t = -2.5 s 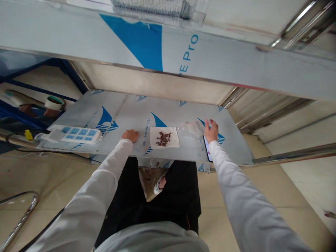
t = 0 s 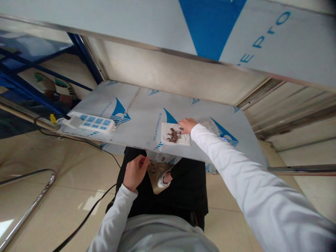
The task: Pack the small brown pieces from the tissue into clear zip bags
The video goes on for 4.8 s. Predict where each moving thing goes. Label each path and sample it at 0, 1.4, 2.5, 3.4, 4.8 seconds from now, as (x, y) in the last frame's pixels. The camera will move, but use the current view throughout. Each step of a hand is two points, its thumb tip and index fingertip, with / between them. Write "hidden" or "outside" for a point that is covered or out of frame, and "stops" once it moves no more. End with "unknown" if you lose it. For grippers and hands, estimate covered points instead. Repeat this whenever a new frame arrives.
small clear zip bag: (153, 160) (155, 160) (184, 154) (170, 158) (152, 156)
bunch of clear zip bags: (208, 126) (208, 126) (203, 127) (211, 119) (136, 124)
left hand: (149, 157)/(149, 164) (154, 157)/(153, 162) (186, 148)/(182, 155) (169, 154)/(168, 160) (136, 121)/(131, 118)
right hand: (182, 132)/(180, 127) (183, 133)/(182, 125) (205, 128)/(208, 126) (211, 113)/(211, 113) (160, 150)/(160, 144)

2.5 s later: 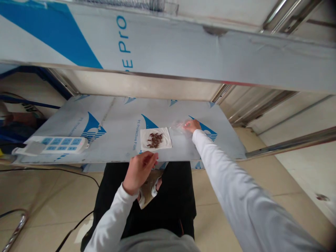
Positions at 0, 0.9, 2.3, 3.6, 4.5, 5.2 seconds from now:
small clear zip bag: (158, 161) (144, 168) (128, 169) (122, 178) (138, 175) (141, 177)
bunch of clear zip bags: (181, 127) (187, 118) (113, 136) stops
left hand: (158, 155)/(157, 162) (141, 164)/(143, 170) (112, 134)/(105, 131) (106, 168)/(115, 176) (130, 178)/(127, 187) (145, 196)/(142, 164)
right hand: (184, 127)/(187, 125) (186, 112)/(187, 112) (136, 161)/(136, 155) (131, 174)/(129, 173) (146, 170)/(144, 168) (137, 182)/(136, 174)

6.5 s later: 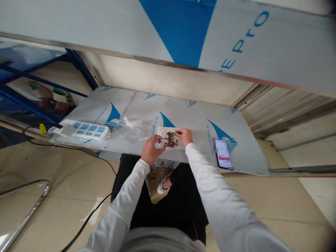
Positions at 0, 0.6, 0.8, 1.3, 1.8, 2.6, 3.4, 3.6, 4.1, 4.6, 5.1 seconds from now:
small clear zip bag: (159, 142) (166, 142) (168, 142) (168, 142) (165, 142) (164, 142) (172, 148) (169, 150) (171, 155) (175, 160) (174, 163)
pinch of small brown pieces: (175, 133) (168, 137) (168, 137) (166, 138) hidden hidden (174, 156) (167, 157) (168, 161) (172, 166) (172, 168)
left hand: (165, 145)/(162, 140) (172, 142)/(170, 137) (173, 142)/(171, 137) (175, 140)/(170, 138) (174, 142)/(168, 137) (173, 145)/(167, 132) (170, 140)/(170, 141) (169, 137)/(167, 142) (171, 144)/(170, 146) (177, 152)/(175, 152) (173, 157)/(175, 161)
right hand: (176, 133)/(173, 132) (169, 139)/(166, 135) (169, 140)/(165, 137) (168, 138)/(164, 137) (167, 141)/(162, 144) (169, 140)/(171, 141) (175, 142)/(175, 142) (176, 142)/(175, 141) (178, 147)/(177, 147) (181, 153)/(181, 154) (179, 159)/(176, 162)

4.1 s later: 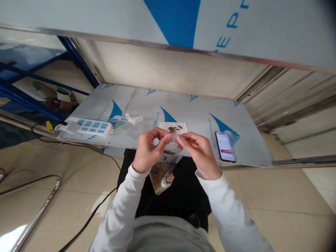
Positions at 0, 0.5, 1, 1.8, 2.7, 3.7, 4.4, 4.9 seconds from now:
small clear zip bag: (171, 146) (176, 151) (174, 155) (198, 130) stops
small clear zip bag: hidden hidden hidden (139, 122) (162, 164) (172, 164) (172, 160) (162, 157)
pinch of small brown pieces: (169, 152) (173, 157) (173, 160) (195, 134) stops
left hand: (172, 136)/(170, 138) (178, 143)/(176, 144) (174, 148)/(176, 153) (137, 120)/(136, 117) (161, 164)/(163, 164) (176, 158)/(174, 157) (180, 175)/(174, 149) (167, 157)/(167, 149)
right hand: (178, 138)/(178, 139) (182, 144)/(181, 145) (180, 151)/(178, 154) (197, 128)/(200, 123) (162, 165)/(162, 165) (175, 162)/(171, 158) (178, 157)/(178, 164) (175, 144)/(174, 145)

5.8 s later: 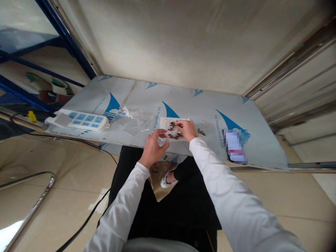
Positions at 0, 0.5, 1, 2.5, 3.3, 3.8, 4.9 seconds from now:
small clear zip bag: (163, 141) (171, 136) (175, 138) (180, 143) (181, 144) (185, 156) hidden
pinch of small brown pieces: (177, 125) (171, 131) (173, 134) (174, 156) (181, 153) (181, 163) hidden
left hand: (166, 142)/(166, 133) (178, 139)/(176, 128) (180, 140)/(177, 132) (177, 131)/(176, 135) (178, 136)/(177, 136) (187, 148)/(185, 148) (138, 127)/(134, 121)
right hand: (177, 126)/(174, 125) (172, 134)/(169, 131) (173, 133)/(168, 131) (186, 131)/(183, 129) (188, 141)/(186, 137) (191, 149)/(190, 147) unknown

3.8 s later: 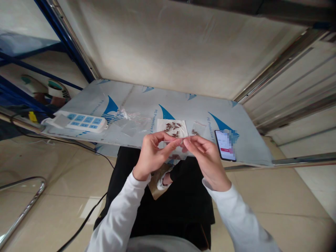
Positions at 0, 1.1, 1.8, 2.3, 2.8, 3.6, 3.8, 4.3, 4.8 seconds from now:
small clear zip bag: (179, 150) hidden (198, 128) stops
small clear zip bag: hidden hidden hidden (141, 125) (147, 128) (166, 157) (165, 158) (166, 165) (158, 162)
pinch of small brown pieces: (176, 157) hidden (197, 132) stops
left hand: (180, 142)/(179, 143) (136, 127)/(132, 123) (135, 122)/(128, 120) (137, 123)/(133, 122) (147, 131)/(146, 123) (157, 150)/(155, 155) (168, 159)/(163, 161) (173, 175)/(170, 156) (167, 163)/(163, 155)

